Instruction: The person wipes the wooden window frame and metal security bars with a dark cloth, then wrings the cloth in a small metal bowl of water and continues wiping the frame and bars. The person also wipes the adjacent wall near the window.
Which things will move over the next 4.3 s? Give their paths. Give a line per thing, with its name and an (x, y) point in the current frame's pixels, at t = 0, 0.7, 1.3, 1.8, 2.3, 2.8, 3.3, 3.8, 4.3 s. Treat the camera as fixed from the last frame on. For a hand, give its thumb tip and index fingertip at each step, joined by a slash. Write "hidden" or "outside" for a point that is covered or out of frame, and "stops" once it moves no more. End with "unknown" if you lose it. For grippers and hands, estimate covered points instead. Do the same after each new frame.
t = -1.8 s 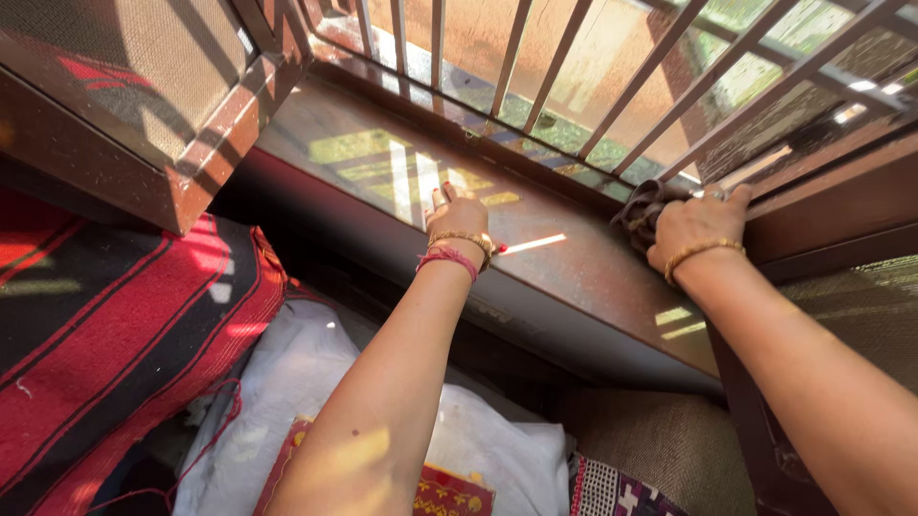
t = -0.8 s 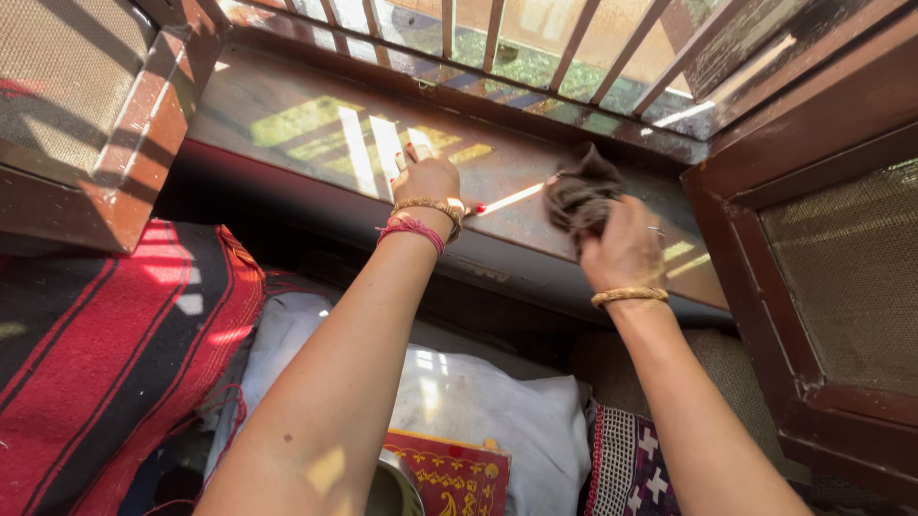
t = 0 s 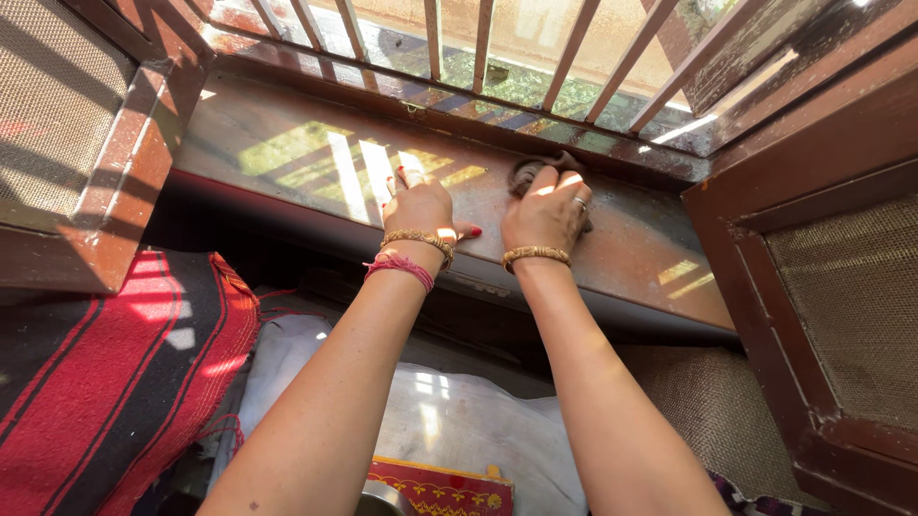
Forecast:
dark brown cloth: (542, 176) (615, 196) (479, 166) (467, 272) (599, 208) (492, 268) (575, 214) (413, 166) (368, 221)
left hand: (477, 233)/(425, 190) (477, 233)/(429, 199) (460, 225)/(431, 202) (427, 244)/(393, 172) (419, 244)/(388, 189) (422, 245)/(392, 185) (420, 253)/(389, 200) (406, 226)/(378, 171) (415, 277)/(350, 239)
right hand: (526, 198)/(547, 176) (590, 215)/(623, 194) (474, 193)/(484, 152) (491, 278)/(474, 265) (580, 211)/(609, 187) (517, 268)/(513, 233) (560, 207)/(583, 181) (415, 174)/(409, 142) (372, 233)/(358, 209)

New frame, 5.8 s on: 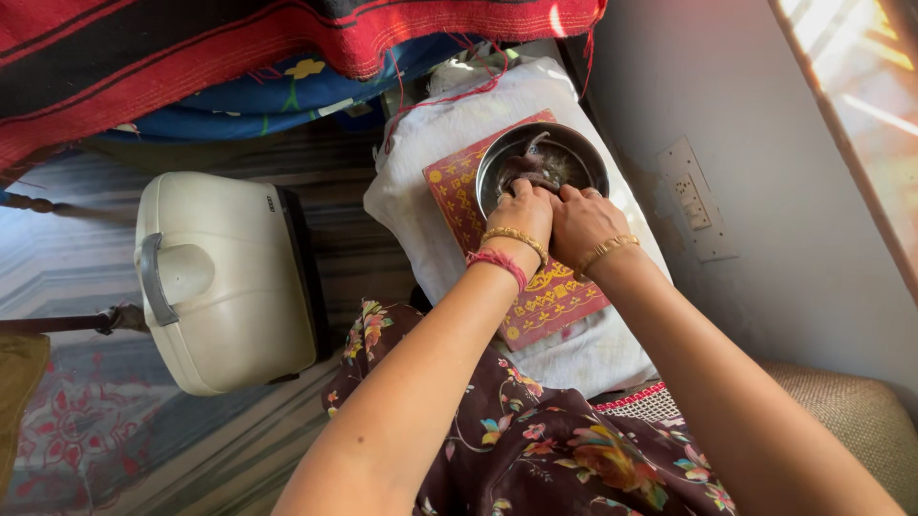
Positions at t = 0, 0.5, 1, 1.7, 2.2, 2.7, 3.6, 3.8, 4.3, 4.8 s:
dark brown cloth: (534, 175) (554, 200) (560, 178) (577, 149) (538, 161) (533, 169) (558, 146) (546, 145) (550, 163) (547, 158)
left hand: (534, 216)/(530, 195) (536, 174)/(554, 162) (555, 159)/(540, 137) (562, 136)/(559, 91) (530, 201)/(529, 162) (538, 226)/(530, 170) (553, 149)/(558, 102) (541, 152)/(531, 102) (557, 212)/(533, 127) (551, 175)/(539, 128)
right hand: (546, 227)/(545, 199) (567, 204)/(561, 161) (575, 161)/(591, 147) (619, 109)/(592, 91) (554, 204)/(549, 179) (545, 184)/(549, 177) (553, 214)/(558, 151) (548, 184)/(548, 147) (570, 171)/(553, 129) (539, 226)/(552, 151)

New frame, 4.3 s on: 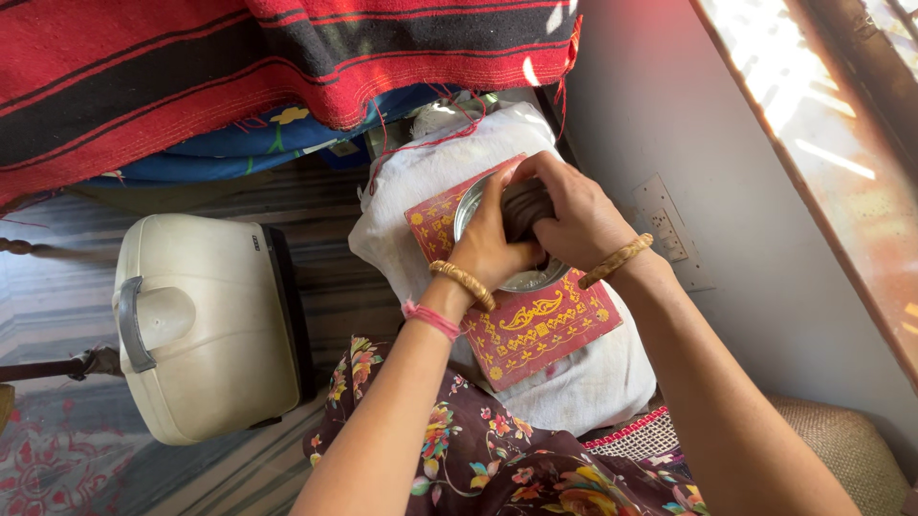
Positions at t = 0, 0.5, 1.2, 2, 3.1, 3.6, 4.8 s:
dark brown cloth: (525, 208) (522, 202) (535, 229) (530, 220) (519, 222) (533, 212) (536, 219)
left hand: (534, 255)/(508, 173) (526, 220)/(513, 174) (512, 237)/(540, 189) (516, 235)/(512, 210) (491, 179)/(535, 203) (507, 193)/(528, 207) (512, 192)/(524, 212)
right hand: (544, 216)/(526, 176) (517, 269)/(528, 195) (520, 268)/(523, 222) (527, 234)/(526, 210) (486, 213)/(512, 213) (517, 199)/(531, 210) (541, 186)/(539, 199)

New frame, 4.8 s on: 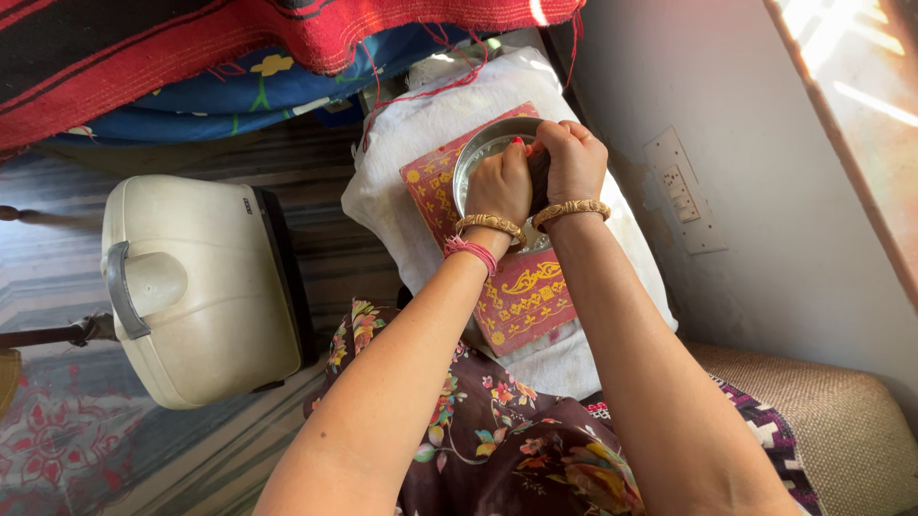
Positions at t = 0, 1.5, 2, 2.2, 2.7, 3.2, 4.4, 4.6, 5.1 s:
dark brown cloth: (538, 169) (517, 169) (533, 158) (542, 160) (545, 174) (546, 170) outside outside hidden
left hand: (513, 141)/(526, 164) (496, 126)/(524, 164) (501, 132)/(524, 157) (506, 129)/(530, 151) (513, 143)/(527, 165) (521, 141)/(509, 148) outside outside unknown
right hand: (544, 132)/(542, 145) (510, 133)/(521, 149) (542, 106)/(543, 127) (562, 103)/(552, 125) (565, 125)/(550, 139) (566, 121)/(543, 137) outside outside unknown

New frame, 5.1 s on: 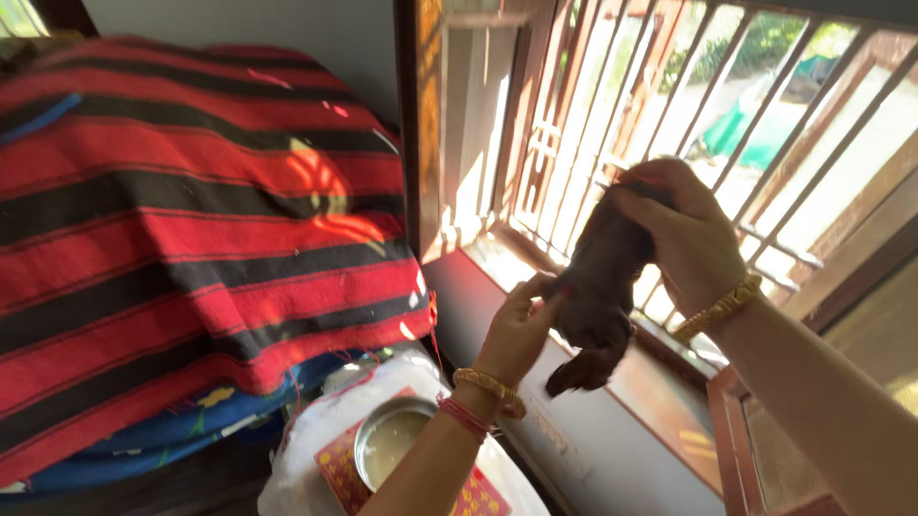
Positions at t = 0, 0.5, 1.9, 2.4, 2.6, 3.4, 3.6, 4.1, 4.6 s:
dark brown cloth: (602, 287) (590, 210) outside outside (534, 6) outside (512, 19) outside outside
brown wooden window shutter with mesh panel: (470, 122) (470, 122) (533, 100) (517, 117) (515, 123) (508, 125) stops
left hand: (575, 285)/(572, 271) (587, 142)/(579, 145) outside outside (522, 9)/(520, 2) (501, 1)/outside (498, 6)/(496, 4) (496, 4)/(494, 4) outside
right hand: (619, 196)/(620, 178) (607, 132)/(592, 128) outside outside outside outside (508, 0)/(512, 2) outside outside

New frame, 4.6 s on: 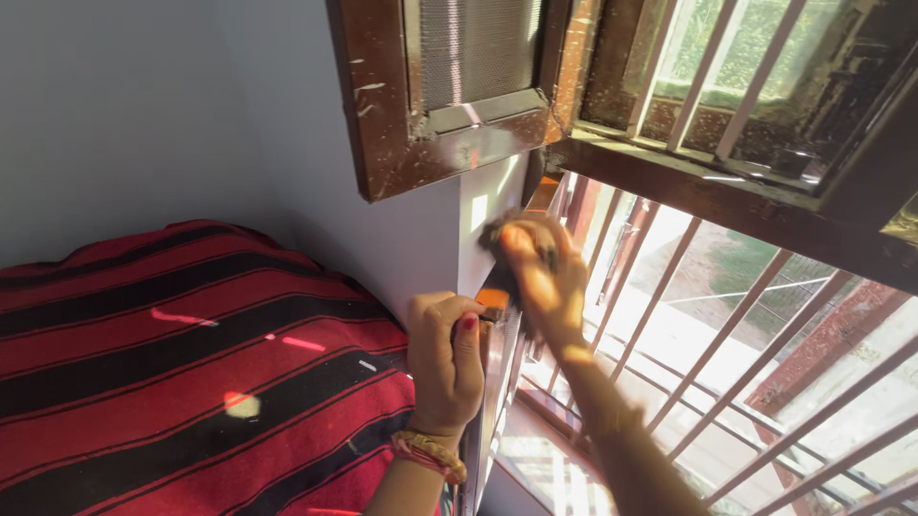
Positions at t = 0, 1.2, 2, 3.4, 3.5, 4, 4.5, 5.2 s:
dark brown cloth: (514, 251) (551, 301) (593, 223) (542, 410) (554, 397) (527, 466) (628, 468) (482, 350)
brown wooden window shutter with mesh panel: (502, 358) (528, 345) (534, 325) (529, 327) (537, 321) (516, 331) (524, 316) (525, 341)
left hand: (468, 316)/(474, 308) (495, 296)/(506, 296) (509, 305)/(519, 304) (516, 298)/(524, 295) (520, 298)/(527, 296) (489, 292)/(500, 289) (607, 298)/(606, 283) (481, 327)/(490, 310)
right hand: (514, 239)/(513, 227) (523, 315)/(524, 307) (562, 238)/(554, 232) (549, 391)/(540, 390) (529, 391)/(532, 397) (509, 467)/(505, 464) (637, 469)/(630, 447) (559, 295)/(566, 256)

